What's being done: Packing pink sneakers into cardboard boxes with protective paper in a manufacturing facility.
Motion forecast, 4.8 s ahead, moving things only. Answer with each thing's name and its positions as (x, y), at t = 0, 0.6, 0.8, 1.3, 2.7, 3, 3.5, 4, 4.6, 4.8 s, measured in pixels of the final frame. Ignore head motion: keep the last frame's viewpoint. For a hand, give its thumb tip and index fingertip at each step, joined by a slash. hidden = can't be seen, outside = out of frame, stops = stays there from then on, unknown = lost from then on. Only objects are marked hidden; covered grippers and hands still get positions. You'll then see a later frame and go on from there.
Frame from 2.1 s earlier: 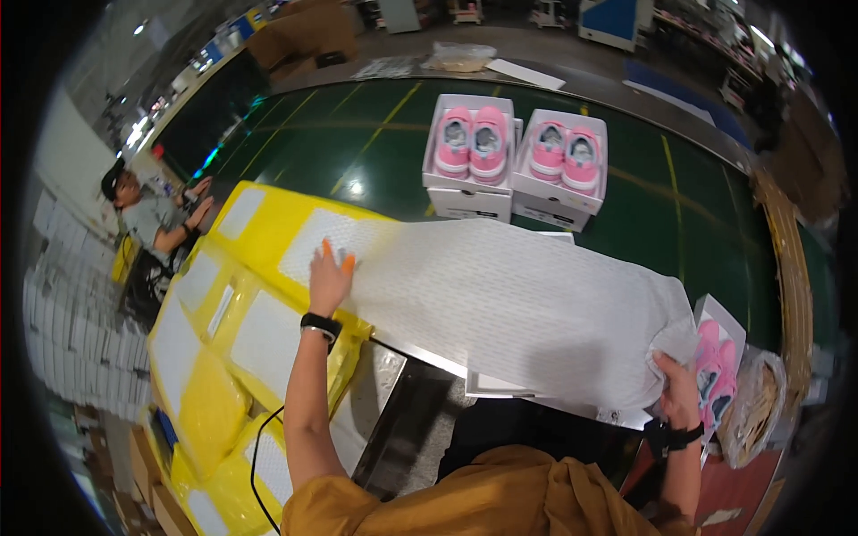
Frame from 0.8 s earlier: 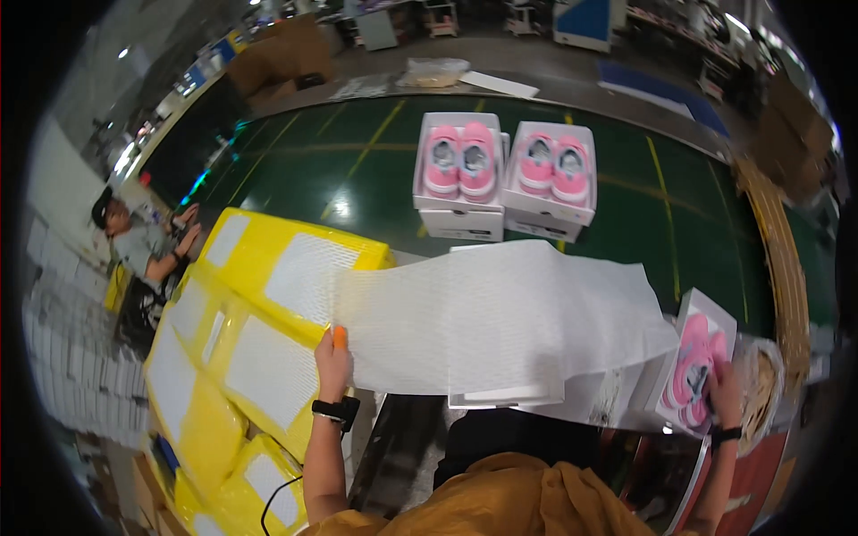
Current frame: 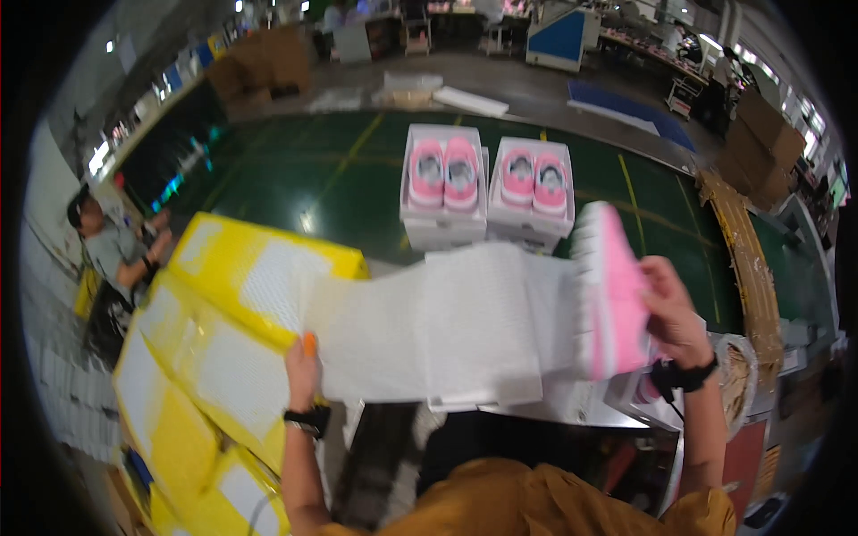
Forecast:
white tissue paper sheet: (463, 326) (421, 328) (412, 329) (502, 319) (494, 363) (494, 363) (518, 320) (525, 322) (454, 315) (446, 315)
pink sneaker: (610, 292) (444, 356) (447, 357) (456, 399) stops
pink sneaker: (650, 386) (650, 386) (650, 386) (650, 386) (517, 285) (487, 327) (484, 317) (429, 307) (472, 315) hidden
left hand: (310, 335)/(313, 351) (397, 365)/(401, 346) (396, 366)/(408, 350) (529, 375)/(528, 309) (487, 315)/(477, 296) (485, 307)/(461, 316) (480, 301)/(456, 313) (415, 280)/(407, 300) (436, 282)/(433, 247) (441, 359)/(460, 304)
right hand: (637, 298)/(638, 272) (472, 342)/(472, 330) (479, 378)/(471, 347) (549, 392)/(548, 370) (569, 354)/(589, 313) (534, 377)/(557, 352) (508, 371)/(504, 357) (579, 346)/(572, 324) (438, 384)/(434, 348) (419, 439)/(404, 404)

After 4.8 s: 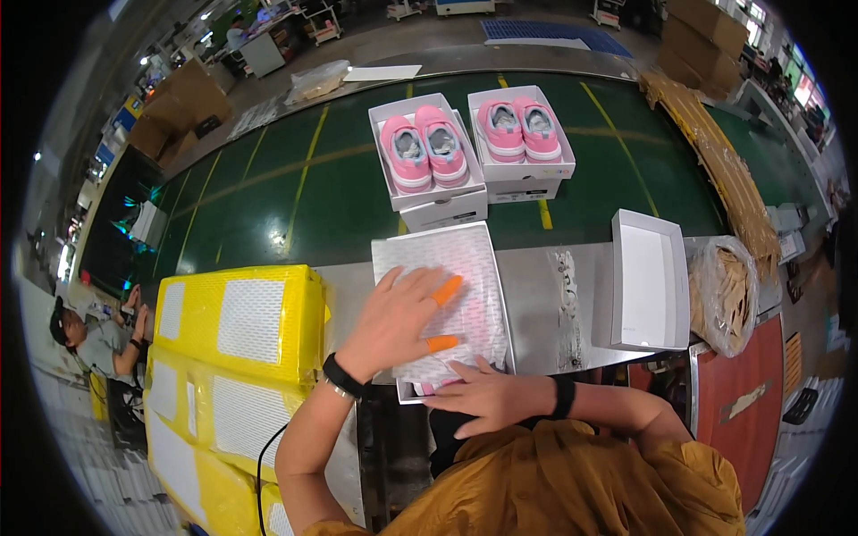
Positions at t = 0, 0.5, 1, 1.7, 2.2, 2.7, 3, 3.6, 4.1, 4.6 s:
white tissue paper sheet: (449, 301) (440, 305) (477, 272) hidden hidden hidden hidden hidden hidden hidden
white shoebox base: (449, 315) (449, 315) (449, 315) (466, 327) (520, 336) (745, 187) hidden hidden hidden hidden
white shoebox lid: (649, 281) (642, 286) (392, 288) (477, 316) (546, 320) (760, 180) hidden hidden hidden hidden
white shoebox base: (442, 206) (442, 206) (442, 206) (442, 206) (442, 206) (442, 206) (452, 201) (386, 309) (406, 266) (353, 270)
shoebox lid with pair of pink sneakers: (424, 150) (424, 150) (424, 150) (424, 150) (424, 150) (436, 149) (440, 151) (447, 274) (615, 290) (562, 292)
left hand: (454, 340)/(455, 277) (439, 326)/(432, 272) (345, 312)/(350, 282) (430, 326)/(415, 306) (424, 322)/(452, 317) (459, 223)/(459, 188) (440, 204)/(439, 201) (457, 377)/(452, 372) (399, 334)/(398, 303) (351, 313)/(329, 285)
right hand: (459, 426)/(431, 396) (617, 342)/(627, 307) (484, 390)/(464, 331) (499, 301)/(510, 283) (567, 354)/(546, 335) (774, 224)/(762, 215) (645, 234)/(635, 219) (517, 312)/(496, 291) (658, 339)/(646, 320) (577, 268)/(584, 218)

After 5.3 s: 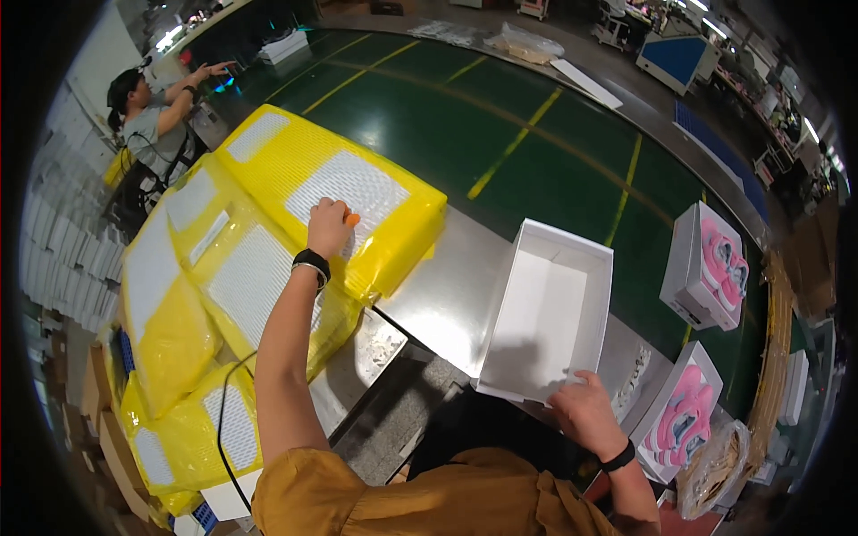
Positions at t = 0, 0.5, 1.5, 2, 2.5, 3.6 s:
white shoebox base: (550, 315) (546, 308) (537, 291) stops
white tissue paper sheet: (346, 198) (476, 269) (540, 290) (531, 300) (523, 286) (528, 296)
left hand: (358, 215)/(349, 208) (557, 392)/(562, 376) (380, 233)/(375, 222) (393, 279)/(391, 269) stops
right hand: (557, 409)/(557, 406) (593, 382)/(589, 344) (662, 376)/(698, 354) (598, 388)/(615, 359) (700, 401)/(728, 381) (781, 292)/(808, 265)

